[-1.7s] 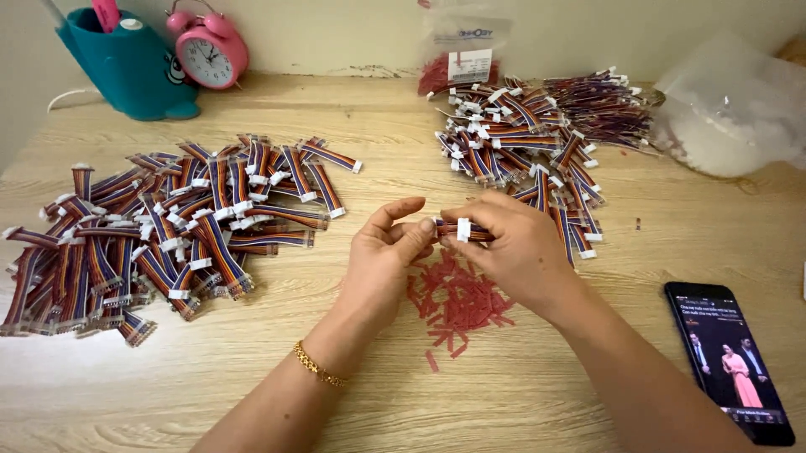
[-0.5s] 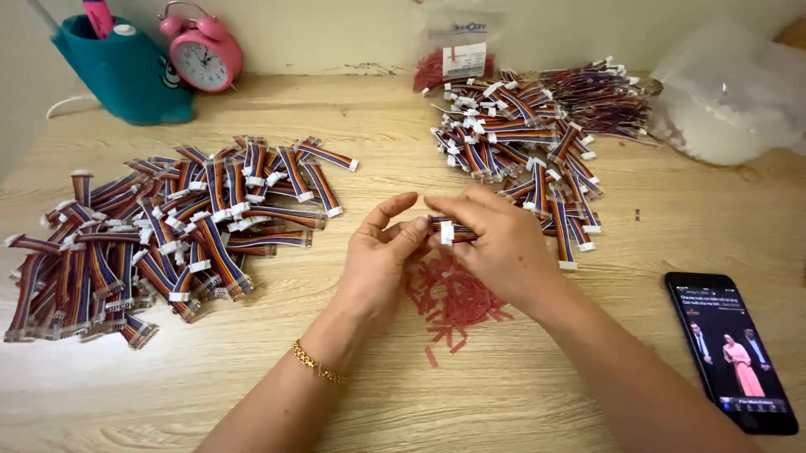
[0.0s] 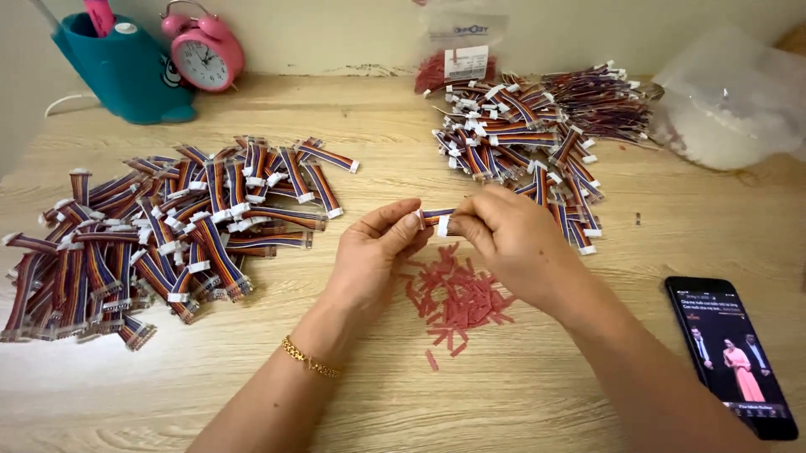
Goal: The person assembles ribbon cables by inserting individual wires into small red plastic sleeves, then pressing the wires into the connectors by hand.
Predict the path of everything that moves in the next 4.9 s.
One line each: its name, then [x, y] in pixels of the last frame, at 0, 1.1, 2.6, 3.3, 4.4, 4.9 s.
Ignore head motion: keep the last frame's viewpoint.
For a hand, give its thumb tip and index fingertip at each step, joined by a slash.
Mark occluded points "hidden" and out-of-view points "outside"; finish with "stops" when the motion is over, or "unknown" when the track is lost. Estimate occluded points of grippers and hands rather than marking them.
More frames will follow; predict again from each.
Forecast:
striped ribbon cable with white connector: [456, 226] [456, 233] [489, 224] [492, 225] [423, 250] [477, 217]
striped ribbon cable with white connector: [438, 215] [443, 228] [286, 153] stops
striped ribbon cable with white connector: hidden hidden hidden [395, 161] [403, 167] [415, 174]
left hand: [416, 217]/[416, 200] [437, 233]/[439, 219] [425, 224]/[415, 184] [357, 185]/[356, 177] [366, 189]/[362, 178] [378, 195]/[374, 182]
right hand: [455, 220]/[457, 223] [448, 234]/[453, 233] [480, 227]/[473, 215] [501, 181]/[493, 179] [418, 263]/[428, 256] [446, 229]/[431, 221]

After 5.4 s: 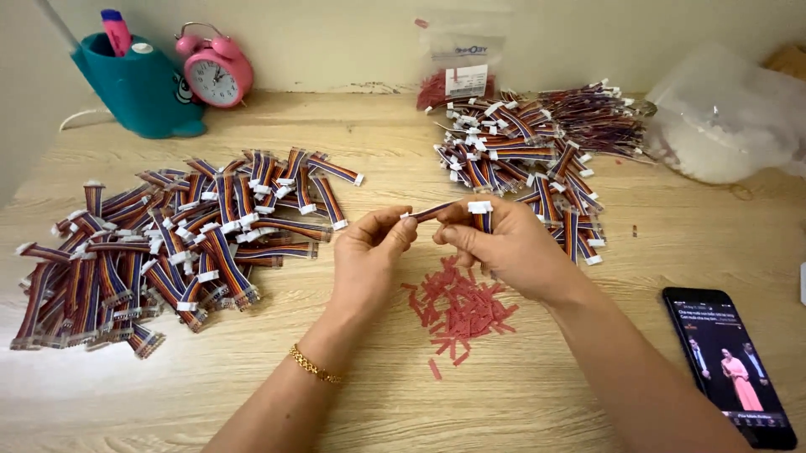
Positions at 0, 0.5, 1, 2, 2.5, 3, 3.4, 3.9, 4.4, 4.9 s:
striped ribbon cable with white connector: [482, 219] [481, 223] [471, 234] [472, 235] [471, 236] [469, 237] [472, 215] [449, 237] stops
striped ribbon cable with white connector: [432, 211] [429, 220] [433, 224] [445, 229] [445, 231] [442, 231] [440, 216] [448, 231] stops
left hand: [413, 222]/[407, 210] [415, 220]/[410, 209] [419, 222]/[417, 213] [428, 226]/[433, 219] [426, 230]/[425, 218] [429, 231]/[427, 218] [408, 222]/[408, 211] [428, 235]/[429, 223] [431, 239]/[433, 224] [434, 239]/[436, 224]
right hand: [442, 232]/[440, 221] [439, 240]/[435, 219] [436, 237]/[431, 219] [434, 236]/[439, 220] [432, 237]/[438, 224] [433, 238]/[433, 224] [479, 222]/[456, 186] [454, 240]/[463, 245] [449, 239]/[457, 250] [453, 239]/[460, 250]

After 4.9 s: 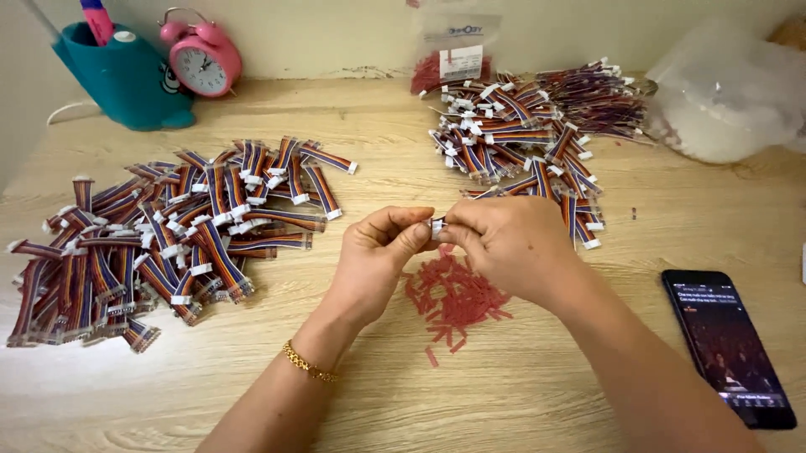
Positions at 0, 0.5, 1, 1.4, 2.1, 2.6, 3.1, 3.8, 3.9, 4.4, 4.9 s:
striped ribbon cable with white connector: [445, 229] [447, 228] [441, 229] [439, 228] [453, 204] [490, 222] [454, 226] [443, 222] [427, 244] [407, 277] [399, 275]
striped ribbon cable with white connector: [441, 220] [443, 222] [438, 223] [433, 221] [424, 184] [286, 168] [288, 182] stops
striped ribbon cable with white connector: hidden hidden hidden hidden hidden hidden hidden [429, 208] [424, 197] stops
left hand: [427, 227]/[430, 212] [427, 230]/[431, 216] [425, 231]/[427, 218] [415, 223]/[420, 211] [385, 196]/[388, 181] [303, 178]/[263, 150] [436, 235]/[434, 205] [421, 214]/[420, 198] [391, 203]/[389, 188] [380, 199]/[379, 187] [384, 202]/[382, 190]
right hand: [445, 226]/[453, 238] [444, 227]/[457, 237] [443, 223]/[449, 237] [446, 224]/[455, 237] [446, 229]/[446, 224] [486, 237]/[481, 221] [448, 230]/[448, 221] [452, 225]/[433, 209] [435, 242]/[416, 228] [421, 281]/[420, 279] [421, 275]/[418, 276]

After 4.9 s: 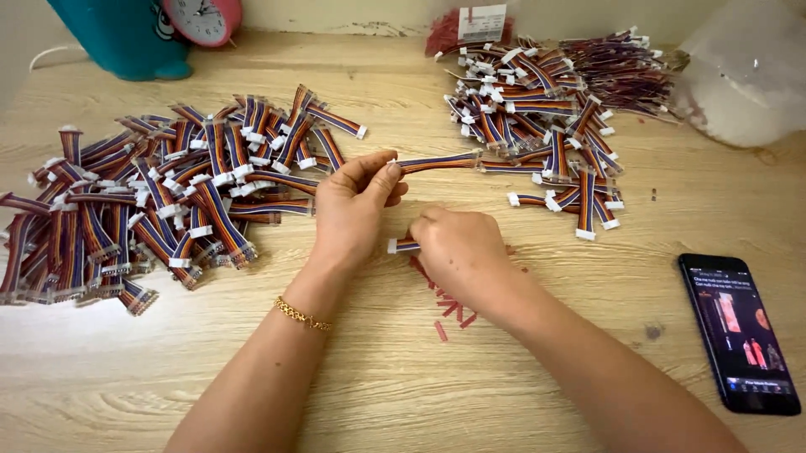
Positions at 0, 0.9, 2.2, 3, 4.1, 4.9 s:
striped ribbon cable with white connector: [408, 245] [466, 191] [462, 197] [469, 195] [474, 200] [463, 197]
striped ribbon cable with white connector: [438, 162] [440, 169] [435, 192] [439, 191] [442, 196] [439, 189]
small red plastic sleeve: hidden [421, 202] [434, 193] hidden [439, 199] hidden
left hand: [396, 167]/[393, 155] [401, 173]/[400, 160] [440, 195]/[420, 165] [434, 194]/[414, 160] [433, 199]/[422, 160] [427, 191]/[418, 157]
right hand: [431, 247]/[427, 248] [433, 207]/[424, 202] [444, 202]/[442, 183] [442, 205]/[442, 180] [447, 207]/[440, 191] [442, 209]/[442, 180]

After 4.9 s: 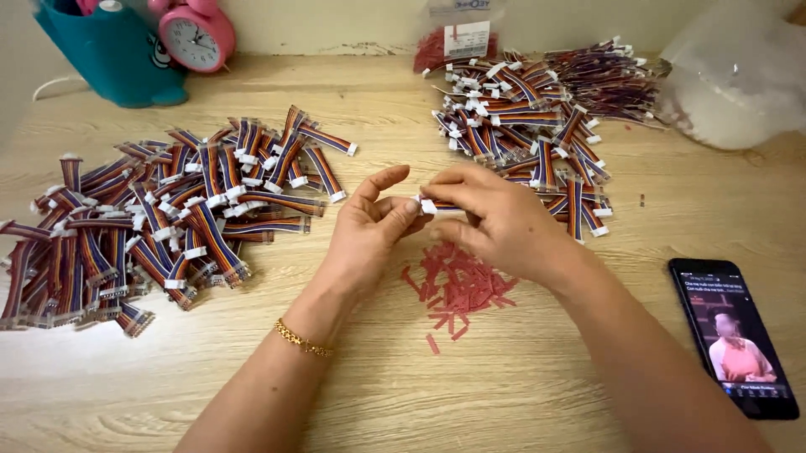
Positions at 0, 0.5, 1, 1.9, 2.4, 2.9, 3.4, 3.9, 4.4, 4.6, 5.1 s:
striped ribbon cable with white connector: [447, 209] [451, 204] [446, 204] [444, 215] [441, 216] [440, 210] [440, 215] [431, 214] [515, 209] [506, 209] [494, 179]
striped ribbon cable with white connector: [426, 201] [423, 204] [429, 200] [437, 209] [434, 210] [428, 204] [424, 209] [420, 201] [391, 166] [380, 162] [328, 158]
left hand: [415, 204]/[406, 171] [413, 203]/[405, 177] [416, 200]/[415, 184] [429, 213]/[431, 198] [430, 215]/[432, 198] [421, 207]/[422, 191] [427, 216]/[425, 196] [410, 202]/[409, 187] [345, 168]/[346, 149] [339, 164]/[333, 144] [276, 147]/[279, 123]
right hand: [427, 221]/[427, 193] [438, 215]/[439, 198] [453, 204]/[441, 208] [449, 207]/[453, 218] [443, 208]/[447, 219] [452, 207]/[455, 211] [448, 202]/[442, 218] [440, 213]/[440, 214] [504, 183]/[503, 164] [492, 194]/[488, 176] [496, 185]/[500, 177]

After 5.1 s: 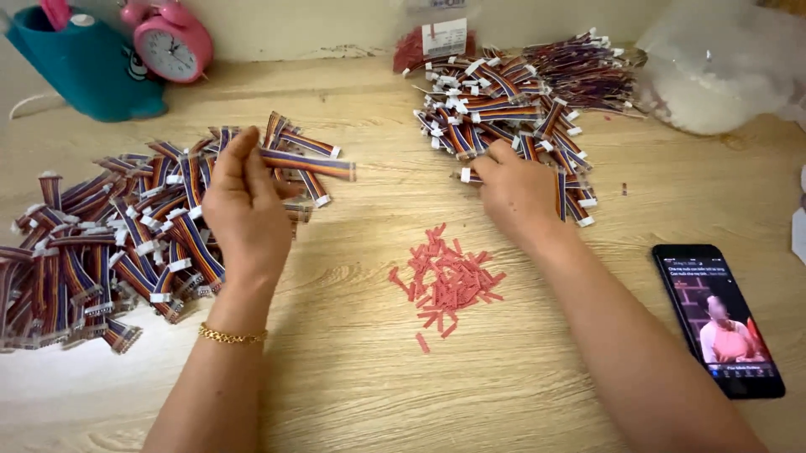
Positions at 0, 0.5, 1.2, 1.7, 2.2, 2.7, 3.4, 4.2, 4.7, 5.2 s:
striped ribbon cable with white connector: [476, 176] [505, 150] [485, 165] [418, 248] [403, 276] [445, 207] [456, 193] [439, 208] [439, 216] [427, 214]
striped ribbon cable with white connector: [309, 164] [272, 165] stops
striped ribbon cable with white connector: hidden [451, 165] [417, 183] [395, 160] [403, 169] [411, 176] [419, 182] [412, 208] [414, 214] [397, 209]
left hand: [253, 155]/[255, 132] [356, 186]/[342, 150] [369, 184]/[387, 183] [355, 182]/[357, 168] [362, 188]/[363, 172] [371, 194]/[373, 175] [383, 199]/[382, 180] [398, 210]/[392, 184] [402, 213]/[393, 186] [387, 211]/[378, 179]
right hand: [479, 182]/[482, 174] [467, 154]/[483, 127] [449, 168]/[458, 161] [398, 255]/[407, 258] [397, 276]/[403, 271] [420, 220]/[407, 213] [416, 217]/[412, 193] [415, 215]/[413, 197] [418, 224]/[411, 207] [404, 218]/[399, 197]

